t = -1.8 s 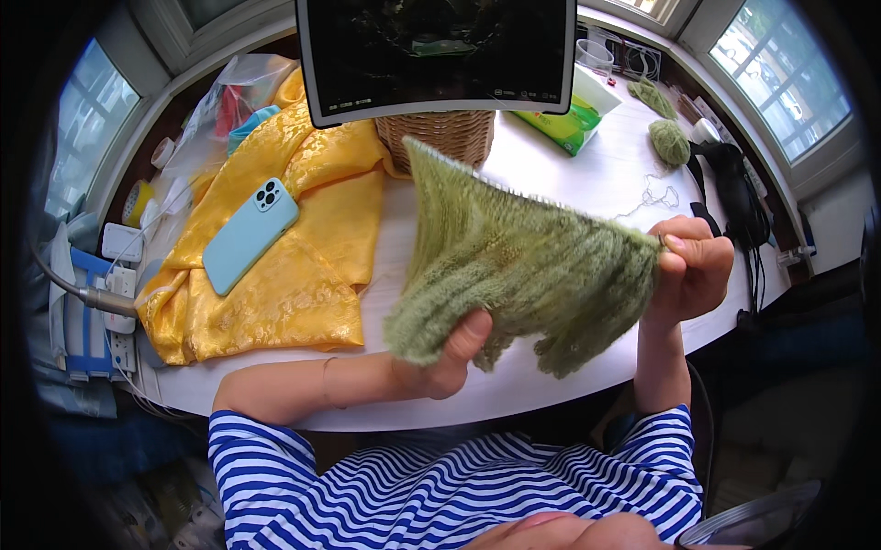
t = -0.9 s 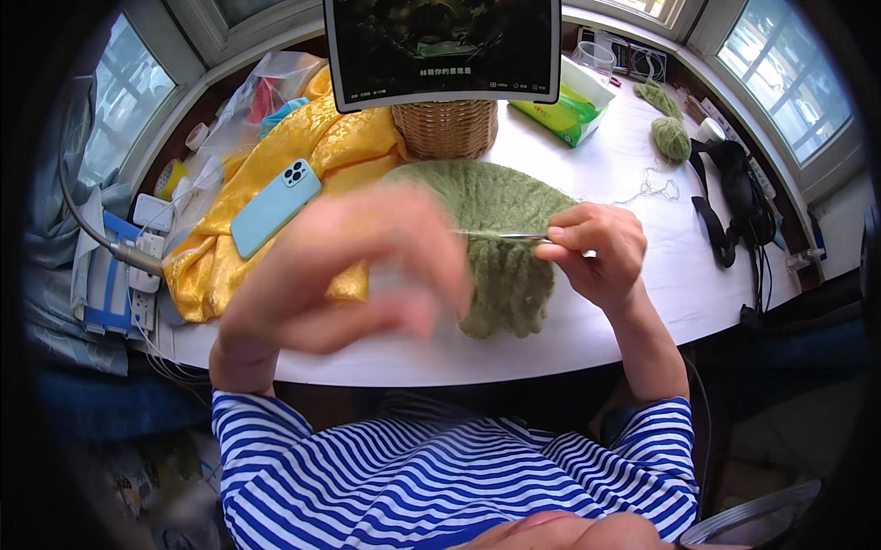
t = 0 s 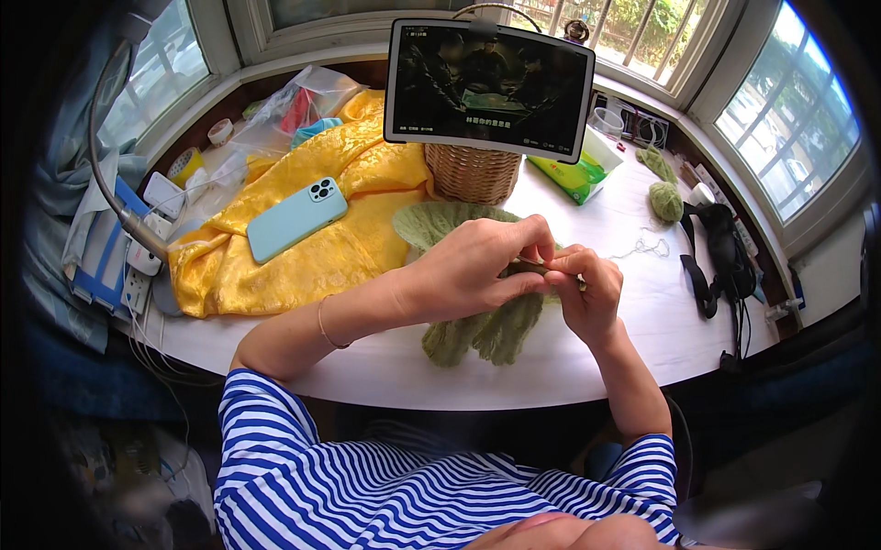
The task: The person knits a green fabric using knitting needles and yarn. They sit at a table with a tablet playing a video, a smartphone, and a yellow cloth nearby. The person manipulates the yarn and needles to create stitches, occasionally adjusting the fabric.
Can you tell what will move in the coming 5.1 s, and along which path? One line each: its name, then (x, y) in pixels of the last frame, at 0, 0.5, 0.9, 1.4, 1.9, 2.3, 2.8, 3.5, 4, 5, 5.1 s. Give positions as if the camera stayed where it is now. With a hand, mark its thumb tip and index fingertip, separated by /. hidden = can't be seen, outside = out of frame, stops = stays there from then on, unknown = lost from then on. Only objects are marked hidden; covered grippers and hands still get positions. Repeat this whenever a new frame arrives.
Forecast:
green knitted fabric on needles: (482, 305) (497, 297) (492, 314) (505, 323) (510, 328) (516, 326) (514, 326) (509, 335) (512, 328) (515, 336) (515, 336)
left hand: (544, 285)/(542, 255) (534, 259)/(531, 251) (514, 240)/(511, 236) (529, 261)/(525, 257) (525, 269)/(527, 267) (521, 252)/(524, 253) (523, 255)/(529, 254) (522, 280)/(525, 276) (517, 260)/(519, 259) (531, 282)/(537, 279) (531, 282)/(537, 279)
right hand: (541, 270)/(556, 269) (592, 275)/(574, 245) (693, 187)/(672, 215) (695, 178)/(661, 248) (666, 219)/(628, 329) (599, 240)/(545, 284) (551, 286)/(541, 288) (577, 219)/(585, 240) (601, 199)/(597, 220) (688, 209)/(685, 278) (687, 202)/(687, 264)

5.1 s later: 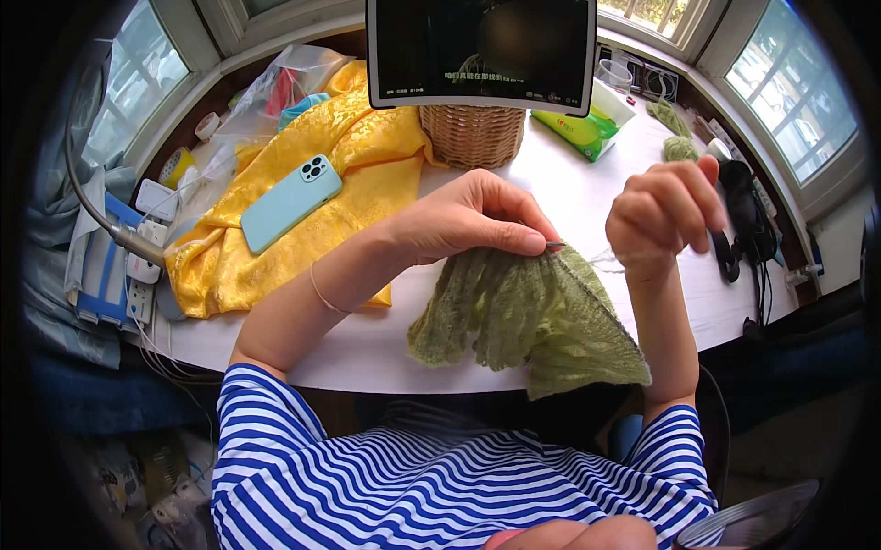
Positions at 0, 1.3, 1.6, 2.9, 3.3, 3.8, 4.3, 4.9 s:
green knitted fabric on needles: (530, 313) (541, 305) (546, 309) (556, 305) (566, 285) (567, 285) (556, 290) (551, 291)
left hand: (545, 251)/(551, 247) (523, 235)/(530, 233) (529, 247)/(535, 245) (553, 246)/(562, 238) (561, 220)/(572, 202) (560, 208)/(570, 204) (557, 220)/(568, 208) (555, 228)/(571, 215)
right hand: (715, 158)/(719, 229) (603, 167)/(601, 210) (650, 170)/(620, 228) (571, 250)/(577, 242) (591, 263)/(606, 219) (596, 264)/(598, 223) (572, 247)/(604, 215) (567, 261)/(600, 202)

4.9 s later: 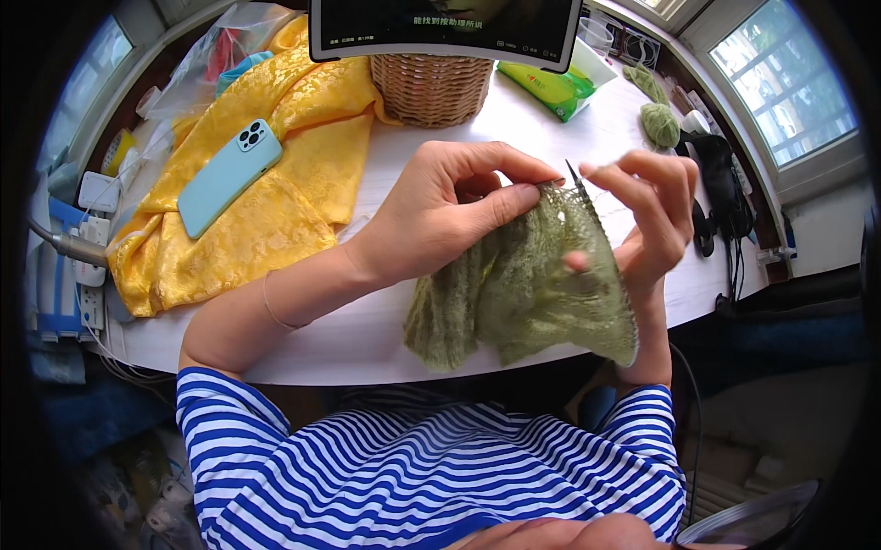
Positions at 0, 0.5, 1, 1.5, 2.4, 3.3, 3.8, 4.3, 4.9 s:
green knitted fabric on needles: (526, 275) (543, 269) (526, 300) (540, 259) (548, 266) (540, 270) (547, 266) (546, 268) (544, 273)
left hand: (532, 201)/(551, 185) (537, 185)/(558, 174) (534, 231)/(548, 223) (524, 172)/(538, 164) (535, 181)/(550, 171) (526, 171)/(538, 169) (538, 189)/(558, 177) (535, 185)/(553, 175) (531, 186)/(543, 181)
right hand: (547, 242)/(588, 173) (580, 241)/(593, 201) (511, 251)/(529, 171) (561, 237)/(583, 179) (579, 223)/(611, 203) (562, 247)/(581, 183) (584, 217)/(617, 197) (574, 228)/(603, 202) (559, 251)/(583, 184)

